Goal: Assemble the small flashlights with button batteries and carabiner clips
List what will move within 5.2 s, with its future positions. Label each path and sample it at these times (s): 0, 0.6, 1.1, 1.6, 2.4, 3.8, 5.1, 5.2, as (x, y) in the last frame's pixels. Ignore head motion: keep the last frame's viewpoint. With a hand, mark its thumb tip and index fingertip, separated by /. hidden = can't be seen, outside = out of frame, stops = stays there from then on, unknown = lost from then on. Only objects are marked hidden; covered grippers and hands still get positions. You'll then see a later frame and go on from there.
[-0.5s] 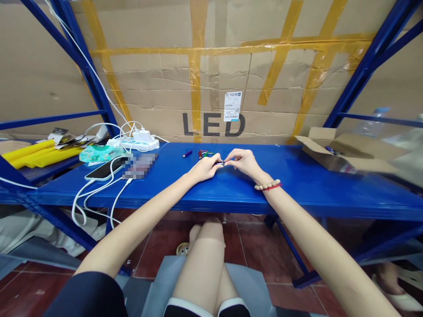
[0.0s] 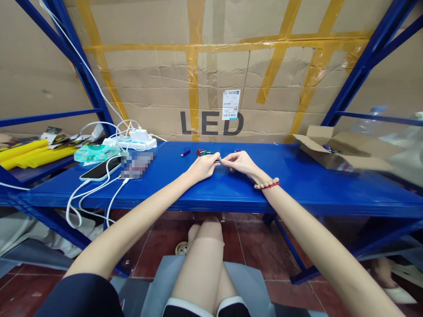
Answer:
right hand: (219, 161)/(221, 164) (218, 162)/(224, 167) (218, 160)/(223, 164) (219, 158)/(223, 158) (221, 158)/(222, 158) (223, 167)/(225, 169) (221, 157)/(222, 156) (221, 157)/(222, 153)

